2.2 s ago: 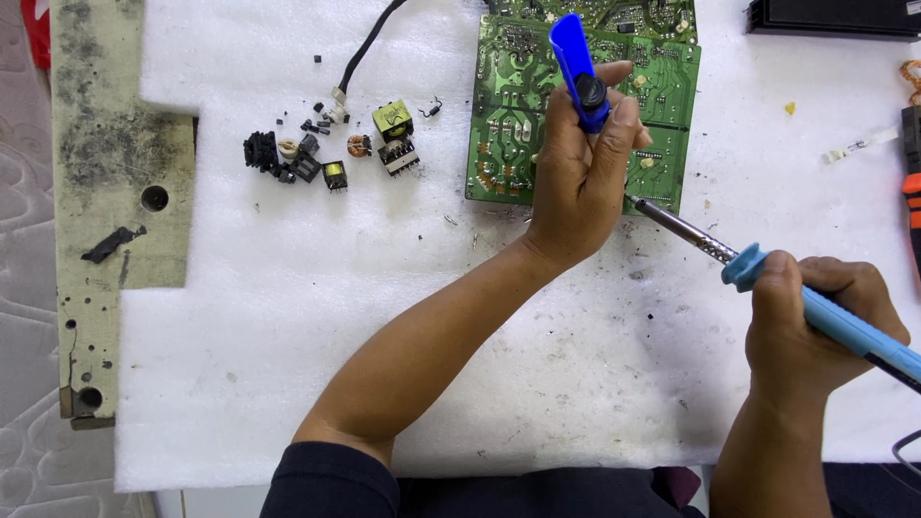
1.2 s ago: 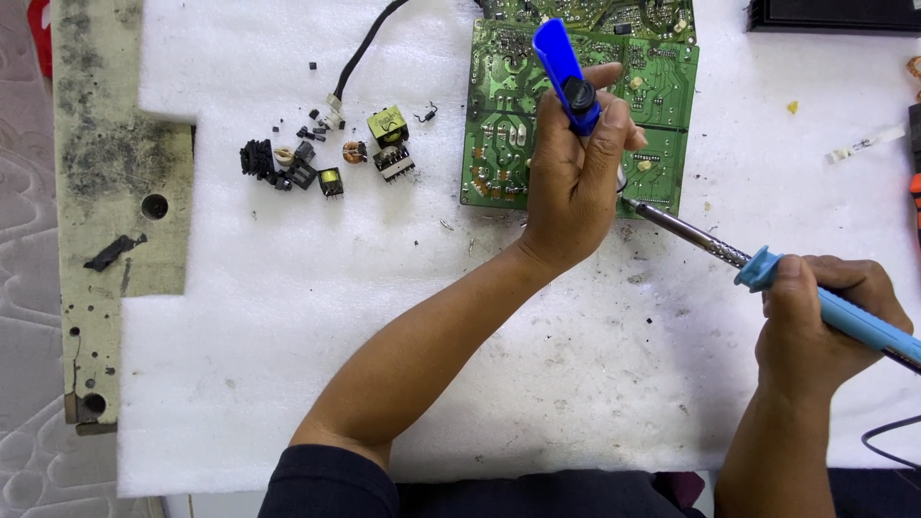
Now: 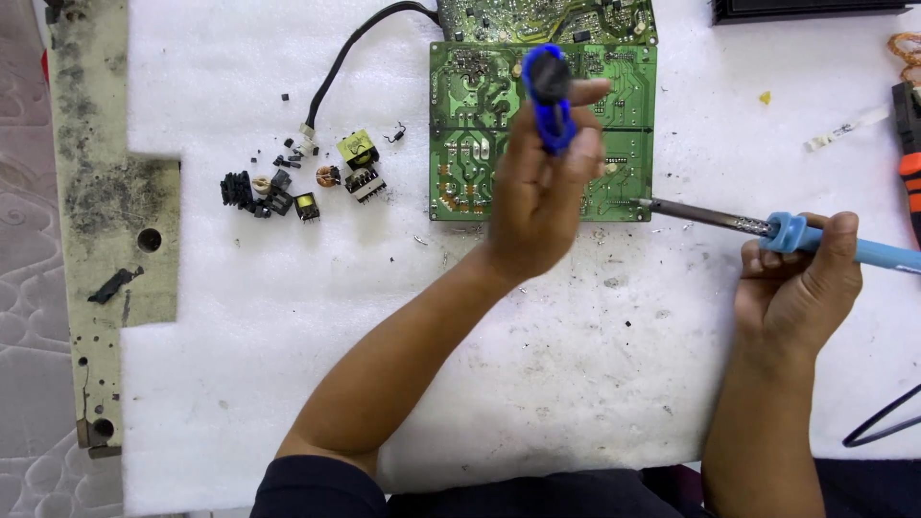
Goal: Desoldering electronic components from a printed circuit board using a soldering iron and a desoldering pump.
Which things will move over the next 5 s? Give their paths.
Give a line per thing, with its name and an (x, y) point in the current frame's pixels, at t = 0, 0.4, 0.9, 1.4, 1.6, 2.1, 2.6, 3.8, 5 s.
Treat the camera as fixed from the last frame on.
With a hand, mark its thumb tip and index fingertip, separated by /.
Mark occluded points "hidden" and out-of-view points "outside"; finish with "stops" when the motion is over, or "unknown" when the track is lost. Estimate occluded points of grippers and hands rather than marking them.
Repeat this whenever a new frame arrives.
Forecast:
blue and silver desoldering pump: (554, 127) (457, 111) (463, 105) (476, 106) (478, 109) (504, 116) (519, 122) (540, 136) (540, 138)
soldering iron with light blue handle: (796, 236) (833, 194) (779, 129) (760, 130) (755, 131) (753, 129) (751, 133) (760, 141) (758, 147)
left hand: (587, 143)/(602, 107) (434, 74)/(502, 118) (452, 77)/(491, 66) (499, 92)/(514, 78) (507, 95)/(519, 79) (545, 113)/(542, 88) (559, 124)/(550, 115) (581, 139)/(574, 97) (576, 139)/(571, 97)
right hand: (845, 214)/(806, 229) (911, 163)/(850, 179) (839, 64)/(783, 116) (810, 68)/(759, 117) (805, 70)/(756, 117) (775, 80)/(750, 115) (769, 88)/(749, 114) (774, 97)/(765, 120) (775, 110)/(762, 130)

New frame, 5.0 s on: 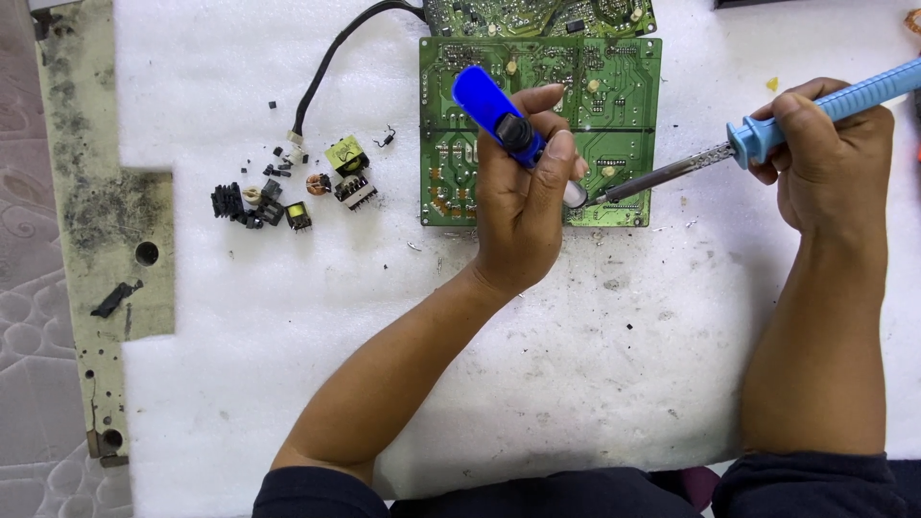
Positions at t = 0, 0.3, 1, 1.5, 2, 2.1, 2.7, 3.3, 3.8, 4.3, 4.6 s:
blue and silver desoldering pump: (522, 142) (528, 142) (437, 127) (454, 121) (461, 116) (462, 115) (480, 124) (506, 130) stops
soldering iron with light blue handle: (763, 137) (776, 133) (781, 129) (768, 133) (771, 138) (771, 141) (775, 148) (776, 157) (770, 135) (764, 134) (763, 134)
left hand: (560, 143)/(553, 98) (566, 143)/(562, 101) (402, 86)/(481, 147) (453, 104)/(480, 82) (484, 110)/(494, 82) (488, 109)/(495, 81) (519, 125)/(507, 84) (540, 131)/(530, 86) (542, 132)/(529, 86) stops
right hand: (780, 96)/(766, 119) (808, 86)/(783, 115) (821, 78)/(784, 118) (804, 82)/(769, 119) (799, 95)/(780, 125) (794, 101)/(783, 128) (788, 108)/(791, 130) (786, 127)/(781, 142) (798, 84)/(769, 124) (790, 82)/(764, 122) (790, 83)/(763, 124)

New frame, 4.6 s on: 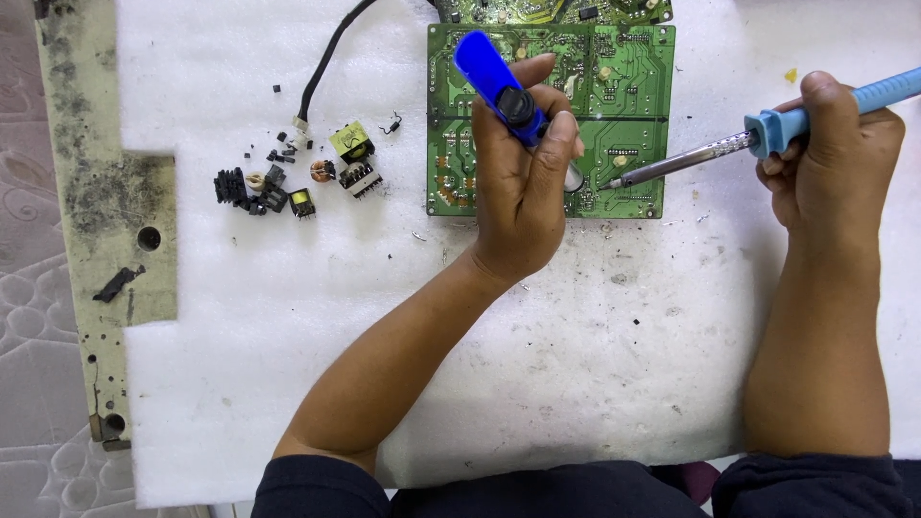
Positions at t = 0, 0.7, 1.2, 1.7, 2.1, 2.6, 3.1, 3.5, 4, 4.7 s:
soldering iron with light blue handle: (780, 128) (787, 136) (793, 144) (786, 138) (779, 135) (776, 132) (773, 132) (775, 138) (778, 137) (805, 141)
left hand: (561, 125)/(544, 71) (565, 128)/(551, 75) (581, 137)/(563, 82) (562, 125)/(546, 72) (548, 116)/(529, 63) (549, 112)/(535, 61) (559, 123)/(548, 72) (562, 127)/(550, 76) (555, 123)/(542, 71) (544, 118)/(531, 68)
right hand: (811, 75)/(780, 117) (816, 97)/(820, 116) (819, 106)/(812, 126) (810, 100)/(812, 125) (804, 84)/(803, 127) (790, 96)/(782, 122) (784, 103)/(783, 123) (784, 110)/(790, 130) (798, 127)/(786, 120) (822, 112)/(820, 128)

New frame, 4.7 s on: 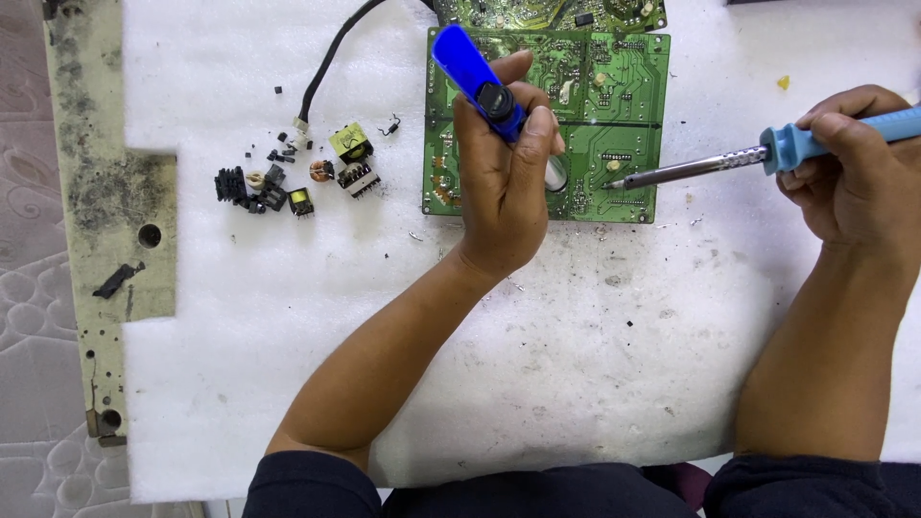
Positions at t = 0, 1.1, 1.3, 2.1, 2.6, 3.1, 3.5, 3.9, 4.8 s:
blue and silver desoldering pump: (502, 114) (505, 117) (503, 120) (509, 122) (519, 120) stops
soldering iron with light blue handle: (797, 145) (790, 192) (760, 271) (746, 279) (751, 266) (754, 267) (756, 265) (762, 267) (764, 249)
left hand: (538, 118)/(526, 70) (540, 126)/(526, 76) (540, 130)/(528, 82) (539, 129)/(527, 79) (549, 130)/(535, 77) stops
right hand: (813, 117)/(811, 133) (809, 161)/(805, 182) (789, 253)/(772, 262) (773, 276)/(766, 272) (788, 252)/(759, 259) (794, 256)/(764, 258) (794, 256)/(762, 257) (791, 255)/(778, 266) (783, 223)/(792, 244)

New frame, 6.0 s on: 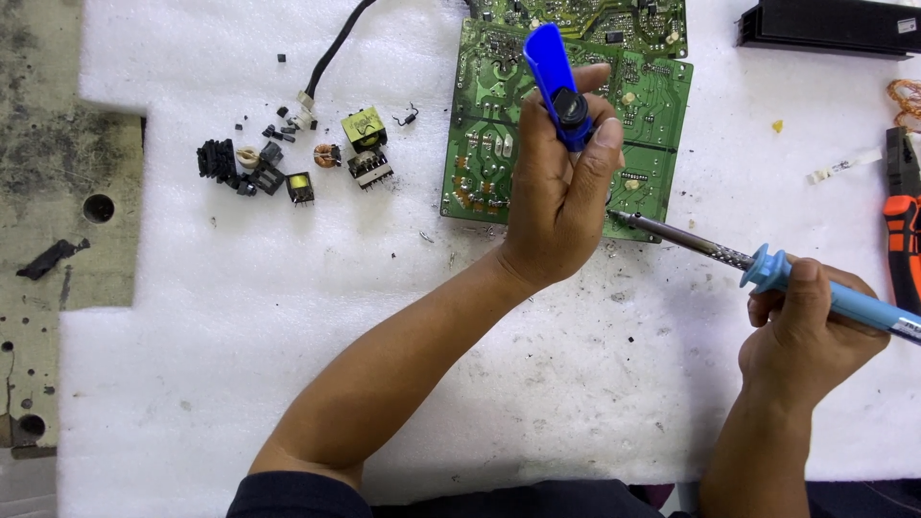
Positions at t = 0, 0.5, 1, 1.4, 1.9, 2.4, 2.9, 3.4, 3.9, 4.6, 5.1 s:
blue and silver desoldering pump: (571, 119) (576, 122) (581, 122) (583, 121) (585, 124) (613, 121) (531, 76) (511, 92) (519, 85) (547, 79) (568, 101)
soldering iron with light blue handle: (779, 276) (778, 277) (779, 274) (775, 274) (768, 275) (812, 273) (776, 263) (771, 263) (771, 264) (789, 250) (788, 240)
left hand: (609, 132)/(602, 81) (614, 133)/(610, 85) (619, 135)/(614, 89) (620, 133)/(618, 87) (622, 136)/(618, 91) (654, 140)/(654, 103) (531, 46)/(552, 32) (507, 55)/(536, 37) (552, 73)/(558, 42) (577, 78)/(567, 25) (605, 108)/(594, 45)
right hand: (808, 254)/(791, 279) (804, 261)/(790, 277) (801, 260)/(793, 266) (804, 257)/(786, 272) (802, 259)/(784, 308) (864, 268)/(816, 281) (814, 253)/(787, 259) (809, 253)/(783, 259) (809, 254)/(785, 260) (813, 221)/(818, 247) (820, 209)/(835, 237)

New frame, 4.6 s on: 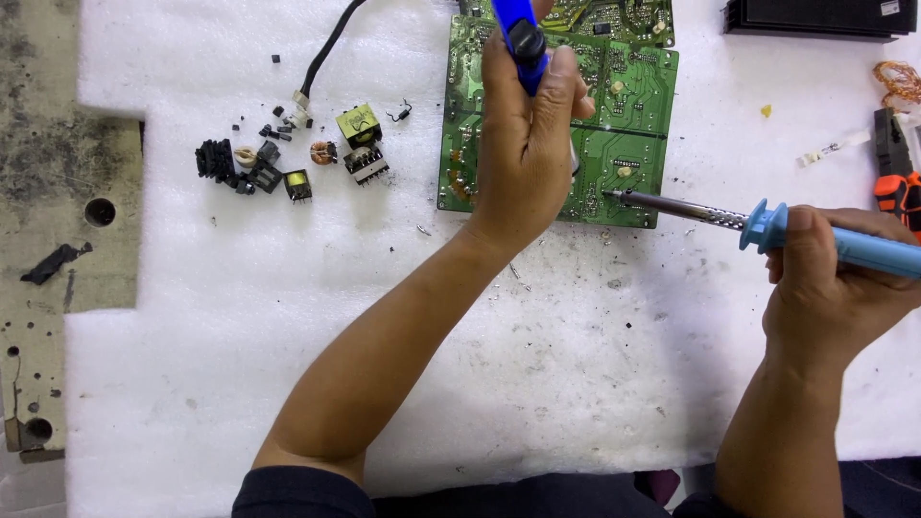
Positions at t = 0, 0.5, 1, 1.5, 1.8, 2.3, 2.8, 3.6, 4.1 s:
blue and silver desoldering pump: (532, 69) (554, 91) (562, 93) (563, 92) (563, 93) (564, 94) (565, 94) (614, 106) (493, 58)
soldering iron with light blue handle: (777, 230) (776, 221) (777, 224) (784, 211) (779, 236) (769, 239) (766, 238) (809, 231) (769, 229)
left hand: (561, 67)/(550, 17) (590, 95)/(577, 36) (599, 99)/(586, 40) (600, 100)/(588, 39) (600, 100)/(587, 41) (601, 101)/(593, 42) (601, 101)/(593, 42) (646, 124)/(656, 82) (483, 18)/(521, 22)
right hand: (799, 201)/(805, 227) (806, 189)/(821, 216) (805, 192)/(815, 222) (811, 183)/(811, 212) (814, 207)/(801, 244) (803, 218)/(785, 236) (806, 215)/(790, 264) (863, 225)/(816, 226) (815, 220)/(786, 227)

